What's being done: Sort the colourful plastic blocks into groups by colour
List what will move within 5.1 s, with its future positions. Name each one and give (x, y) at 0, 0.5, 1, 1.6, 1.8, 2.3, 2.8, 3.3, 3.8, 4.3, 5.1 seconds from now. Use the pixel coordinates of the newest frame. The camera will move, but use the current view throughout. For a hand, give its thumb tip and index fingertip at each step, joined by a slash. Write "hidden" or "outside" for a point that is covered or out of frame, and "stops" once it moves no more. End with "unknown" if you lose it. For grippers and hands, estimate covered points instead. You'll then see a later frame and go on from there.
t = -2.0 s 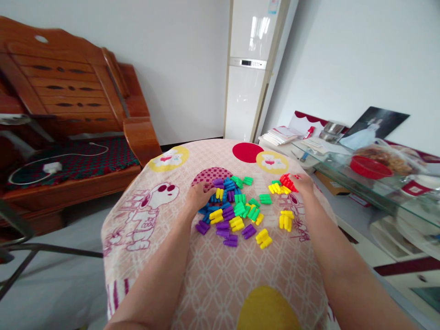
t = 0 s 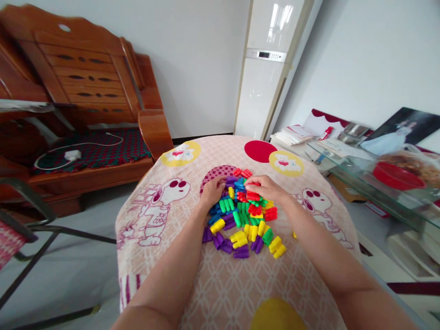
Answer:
green plastic block: hidden hidden hidden (256, 182) (256, 182) (256, 182) (256, 182) (256, 182) (259, 184) (299, 178) (305, 181)
bunch of yellow plastic blocks: (295, 235) (300, 229) (255, 206) hidden hidden hidden hidden hidden hidden hidden hidden
left hand: (223, 184)/(227, 178) (217, 208)/(218, 193) (240, 198)/(237, 178) (228, 193)/(231, 180) (222, 185)/(223, 177) (222, 178)/(224, 177) (217, 177)/(219, 177) stops
right hand: (246, 187)/(246, 190) (296, 211)/(295, 206) (250, 203)/(248, 183) (268, 181)/(265, 173) (262, 189)/(257, 181) (270, 188)/(266, 184) (270, 189)/(266, 185) (265, 181)/(262, 178) (254, 188)/(250, 181) (298, 177)/(296, 173) (281, 179)/(278, 179)

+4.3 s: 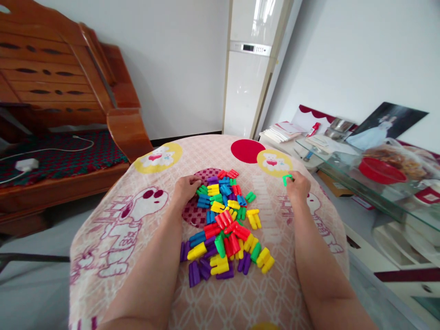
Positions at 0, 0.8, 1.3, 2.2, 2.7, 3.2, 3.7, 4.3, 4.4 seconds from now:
green plastic block: (241, 214) (241, 214) (239, 212) (273, 185) (289, 179) (289, 182) stops
green plastic block: (202, 191) (202, 191) (202, 191) (202, 191) (202, 191) (202, 191) (201, 191) (230, 184) (233, 188)
left hand: (199, 182)/(200, 181) (199, 182)/(201, 181) (199, 181)/(201, 180) (199, 182)/(201, 181) (199, 182)/(201, 181) (199, 182)/(201, 180) (204, 184)/(204, 186) (231, 192)/(233, 180) (234, 194)/(236, 179)
right hand: (287, 178)/(285, 173) (269, 182)/(267, 182) (245, 214)/(238, 210) (272, 183)/(271, 179) (293, 177)/(291, 176) (293, 183)/(291, 183) (264, 180)/(262, 181) (238, 190)/(233, 185) (236, 194)/(231, 191)

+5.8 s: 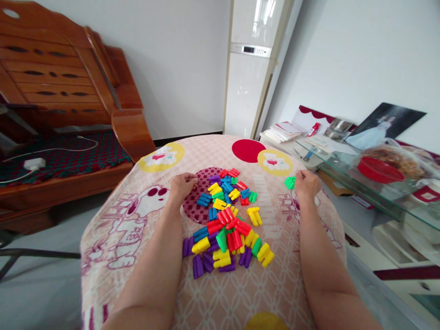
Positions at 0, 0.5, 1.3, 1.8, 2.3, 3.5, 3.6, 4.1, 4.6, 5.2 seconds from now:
green plastic block: (219, 197) (219, 197) (275, 173) hidden hidden (288, 182) (288, 182) (288, 182) hidden hidden
green plastic block: hidden hidden hidden hidden hidden (224, 225) (224, 225) (219, 224) (244, 208) (297, 186)
right hand: (298, 173)/(296, 174) (224, 199)/(215, 198) (276, 176)/(275, 176) unknown

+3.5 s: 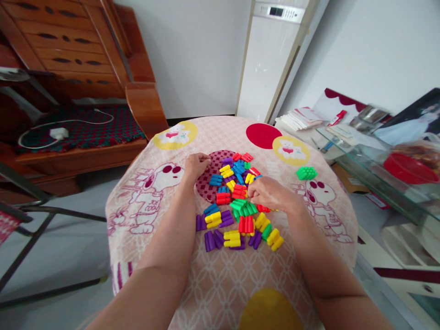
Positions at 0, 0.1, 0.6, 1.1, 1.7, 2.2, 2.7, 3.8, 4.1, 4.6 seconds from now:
green plastic block: (238, 206) (238, 206) (231, 205) (257, 192) (312, 177) (312, 177) (314, 177) hidden hidden hidden
green plastic block: (250, 209) (250, 209) (250, 209) (250, 209) (250, 209) (250, 209) (246, 209) (301, 181) (314, 174) (316, 174)
right hand: (256, 199)/(256, 205) (251, 200)/(251, 204) (229, 214)/(226, 202) (261, 187)/(257, 187) (323, 176)/(317, 173) (319, 172)/(313, 171) (252, 210)/(248, 208) unknown

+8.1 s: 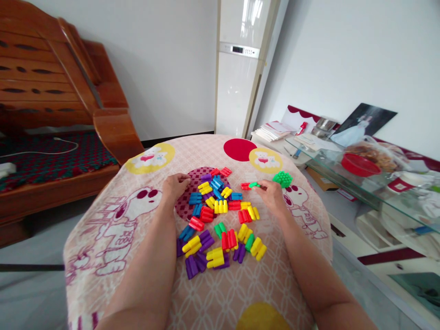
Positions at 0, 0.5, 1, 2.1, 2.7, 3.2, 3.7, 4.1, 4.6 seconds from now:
green plastic block: (254, 185) (297, 185) (290, 185) (289, 186) hidden hidden hidden hidden hidden
green plastic block: (221, 230) (221, 230) (221, 230) (229, 202) (288, 189) (288, 186) (283, 182) (283, 188) hidden
green plastic block: (250, 242) (250, 242) (250, 242) (250, 242) (250, 242) (250, 242) (250, 242) (250, 246) (295, 188)
right hand: (254, 187)/(253, 188) (297, 183)/(296, 181) (298, 181)/(293, 186) (231, 209)/(224, 199) (288, 192)/(285, 189) (284, 188)/(287, 183) (281, 186)/(281, 185) (248, 252)/(246, 248) (262, 192)/(266, 193)

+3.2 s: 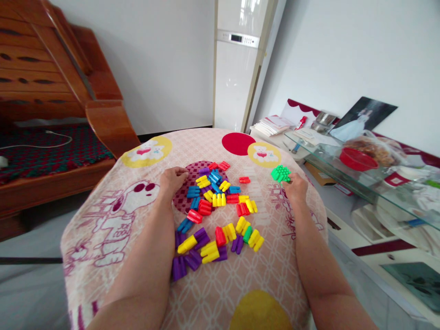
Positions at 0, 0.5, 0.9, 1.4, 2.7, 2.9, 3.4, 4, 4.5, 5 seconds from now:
green plastic block: (247, 234) (247, 234) (248, 238) (293, 182) (289, 182) (293, 182) (292, 181) (288, 180) stops
right hand: (282, 182)/(285, 177) (279, 180)/(279, 179) (245, 244)/(244, 240) (260, 185)/(263, 187) (294, 175)/(292, 173) (301, 183)/(298, 176) (297, 181)/(291, 175) (296, 173)/(292, 166) (243, 178)/(243, 181) (249, 179)/(249, 179)

